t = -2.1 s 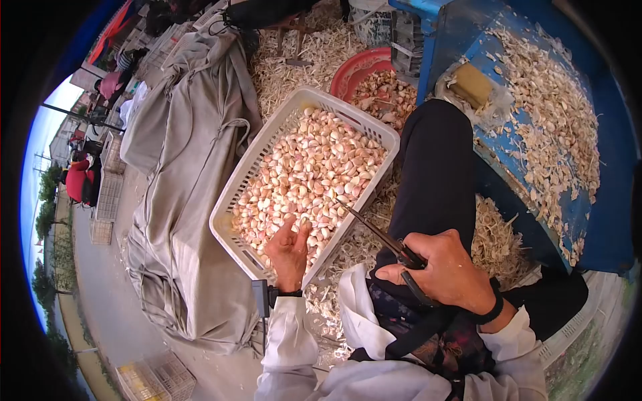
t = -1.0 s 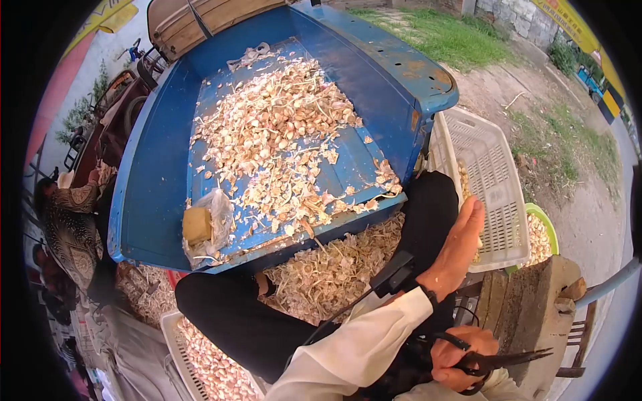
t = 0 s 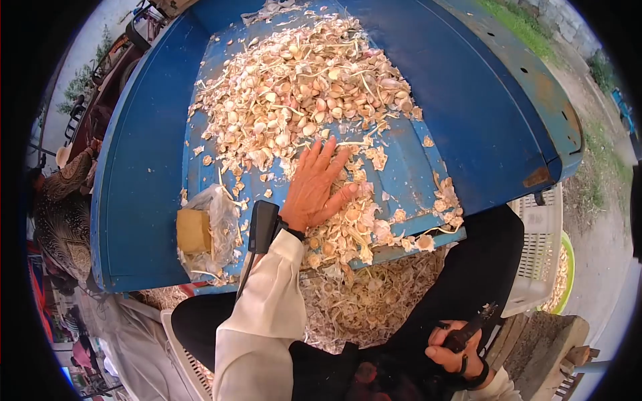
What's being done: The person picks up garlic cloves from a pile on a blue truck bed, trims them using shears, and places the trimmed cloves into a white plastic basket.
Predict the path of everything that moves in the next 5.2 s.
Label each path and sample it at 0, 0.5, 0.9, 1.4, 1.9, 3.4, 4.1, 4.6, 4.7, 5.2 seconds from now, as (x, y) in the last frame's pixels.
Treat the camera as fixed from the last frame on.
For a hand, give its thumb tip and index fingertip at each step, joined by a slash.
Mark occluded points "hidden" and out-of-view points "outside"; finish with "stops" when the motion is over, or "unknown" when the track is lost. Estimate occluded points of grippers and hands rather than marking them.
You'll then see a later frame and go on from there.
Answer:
dark metal shears: (468, 330) (452, 333) (429, 326) (425, 312) (420, 297) (409, 306) (346, 306) (335, 213) (345, 200) (309, 237)
pile of untrimmed garlic cloves: (301, 90) (301, 90) (301, 90) (306, 96) (308, 101) (313, 105) stops
small bunch of garlic cloves: hidden hidden hidden hidden hidden (299, 221) (305, 277) (314, 280) (315, 284) (307, 270)
left hand: (351, 181)/(343, 151) (390, 333)/(399, 306) (346, 297)/(346, 254) (253, 59)/(242, 51) (314, 93)/(307, 73) (303, 224)/(300, 216) (300, 285)/(296, 270) (312, 284)/(308, 275) (310, 276)/(309, 269) (296, 261)/(310, 259)
right hand: (429, 344)/(439, 341) (414, 353)/(425, 352) (400, 350)/(412, 347) (400, 321)/(413, 323) (395, 326)/(408, 324) (389, 330)/(413, 318) (333, 333)/(361, 328) (356, 213)/(354, 207) (354, 216)/(361, 208) (303, 274)/(312, 262)

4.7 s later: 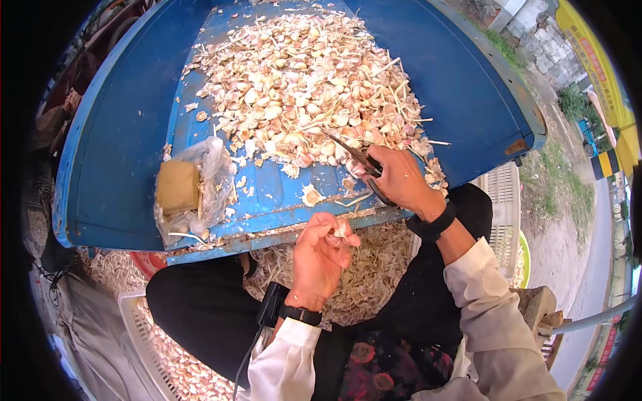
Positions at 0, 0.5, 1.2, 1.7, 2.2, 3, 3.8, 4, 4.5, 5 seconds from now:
dark metal shears: (361, 158) (344, 177) (366, 220) (378, 161) (365, 146) (377, 170) (529, 233) (503, 223) (364, 164) (354, 174)
small bunch of garlic cloves: (340, 230) (332, 215) (324, 214) (326, 222) (322, 217) (317, 208) (333, 197) (337, 194) (348, 186) (314, 192)
left hand: (336, 220)/(333, 214) (319, 207)/(330, 208) (321, 216)/(321, 203) (316, 218)/(324, 216) (321, 210)/(328, 206) (313, 204)/(321, 198) (355, 155)/(346, 152) (355, 150)/(346, 146) (348, 182)/(346, 181) (319, 189)/(325, 181)
right hand: (367, 174)/(375, 166) (333, 214)/(340, 205) (364, 246)/(391, 225) (361, 189)/(381, 181) (359, 166)/(370, 161) (334, 214)/(345, 198) (519, 236)/(526, 239) (495, 225)/(505, 219) (360, 192)/(370, 180) (342, 208)/(366, 187)

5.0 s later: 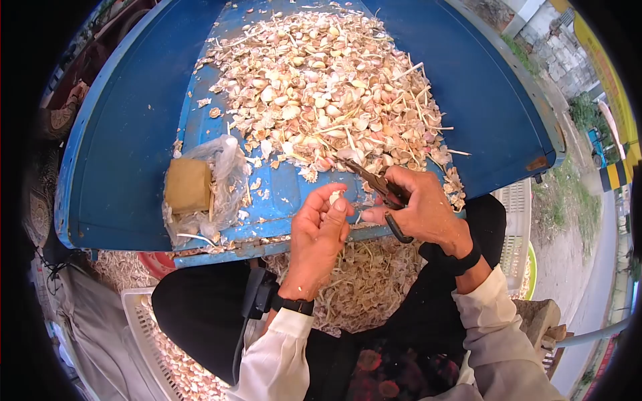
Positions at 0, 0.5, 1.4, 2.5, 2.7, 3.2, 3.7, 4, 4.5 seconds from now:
dark metal shears: (378, 184) (385, 211) (368, 139) (364, 215) (374, 173) (350, 208) (384, 149) (301, 154) (341, 180)
small bunch of garlic cloves: (336, 200) (338, 212) hidden (314, 211) (303, 219) stops
left hand: (343, 198)/(347, 190) (343, 219)/(348, 210) (320, 201)/(338, 206) (309, 206)/(320, 192) (289, 206)/(307, 185) (308, 217)/(309, 194) (303, 221)/(307, 203) (287, 210)/(301, 207) (308, 208)/(311, 200)
right hand: (365, 220)/(389, 198) (387, 232)/(414, 214) (376, 150)/(382, 147) (356, 241)/(384, 225) (359, 215)/(381, 213) (357, 230)/(377, 207) (361, 175)/(381, 187) (321, 170)/(329, 159) (326, 217)/(343, 195)

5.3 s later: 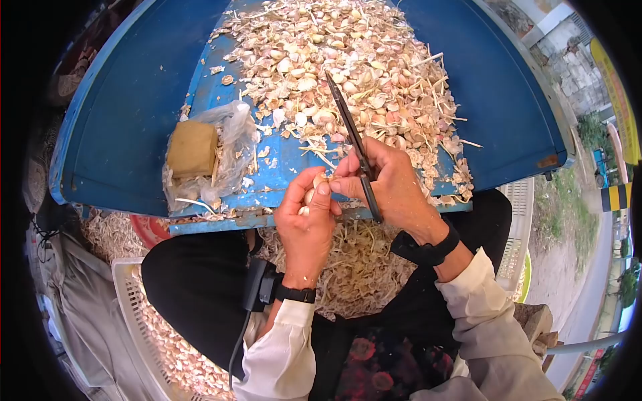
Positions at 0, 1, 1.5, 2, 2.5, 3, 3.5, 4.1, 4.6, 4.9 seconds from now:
dark metal shears: (353, 138) (378, 91) (393, 138) (386, 183) (347, 138) (380, 94) (373, 120) (374, 207) (387, 118) (378, 126)
handful of plump garlic cloves: hidden hidden (358, 171) (331, 194) (326, 190) (327, 181) (329, 174) (332, 183) (348, 203) (360, 186)
left hand: (332, 184)/(328, 172) (168, 326)/(156, 318) (363, 180)/(361, 167) (333, 191)/(332, 183) (303, 164)/(330, 178) (327, 172)/(341, 172) (319, 163)/(330, 157) (314, 170)/(333, 162) (343, 178)/(350, 169) (362, 168)/(362, 160)
right hand: (335, 182)/(350, 173) (384, 111)/(393, 102) (366, 168)/(376, 161) (379, 204)/(398, 197) (347, 166)/(367, 154) (391, 112)/(402, 110) (358, 168)/(379, 145) (364, 236)/(395, 229) (403, 137)/(410, 133) (390, 148)/(403, 140)

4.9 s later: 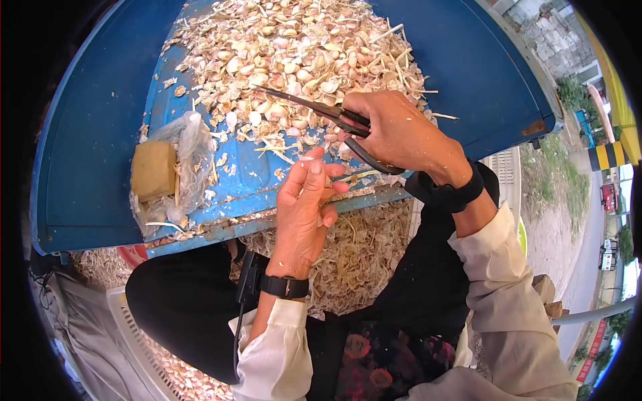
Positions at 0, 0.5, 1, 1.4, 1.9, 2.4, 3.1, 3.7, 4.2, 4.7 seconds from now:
dark metal shears: (331, 112) (343, 195) (363, 159) (349, 108) (366, 100) (361, 120) (387, 100) (385, 97) (348, 146) (393, 137)
handful of plump garlic cloves: (321, 182) (298, 209) (299, 209) (310, 206) (324, 201) (332, 190) (338, 199) (340, 195) (340, 181) (357, 207)
left hand: (319, 163)/(322, 152) (266, 178)/(288, 171) (279, 178)/(300, 174) (290, 170)/(314, 173) (303, 169)/(322, 175) (338, 174)/(343, 164) (316, 175)/(338, 164) (343, 166)/(352, 168) (354, 159)/(356, 160) (348, 188)/(363, 186)
right hand: (348, 135)/(362, 124) (343, 229)/(373, 198) (346, 192)/(381, 190) (349, 131)/(361, 126) (372, 121)/(387, 115) (341, 168)/(353, 152) (399, 117)/(409, 115) (387, 113)/(401, 112) (376, 158)/(382, 142) (380, 189)/(387, 173)

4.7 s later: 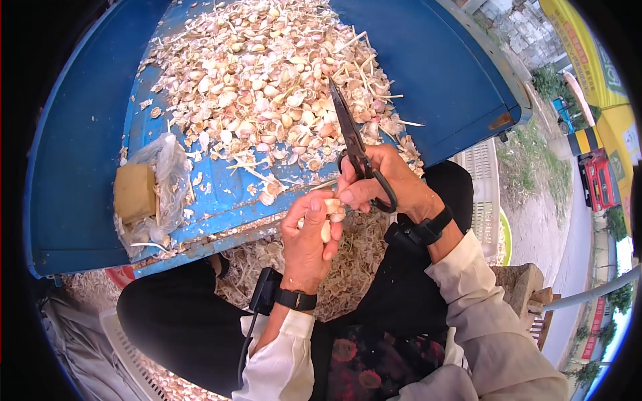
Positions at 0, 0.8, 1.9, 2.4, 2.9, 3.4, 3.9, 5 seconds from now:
dark metal shears: (354, 145) (330, 103) (303, 124) (311, 121) (304, 146) (356, 151) (374, 111) (361, 132)
handful of plump garlic cloves: (325, 216) (302, 215) outside hidden hidden hidden hidden hidden
few papery garlic cloves: hidden hidden hidden hidden hidden (305, 213) (307, 193) (323, 196)
left hand: (314, 199)/(330, 195) (282, 189)/(296, 191) (125, 395)/(125, 400) outside/(166, 395) (288, 221)/(282, 204) (301, 216)/(299, 197) (299, 166)/(318, 172) (312, 160)/(333, 162)
right hand: (344, 197)/(351, 181) (335, 123)/(345, 121) (297, 156)/(302, 141) (308, 143)/(317, 140) (308, 171)/(324, 162) (329, 188)/(341, 187) (383, 134)/(389, 124) (354, 157)/(368, 150)

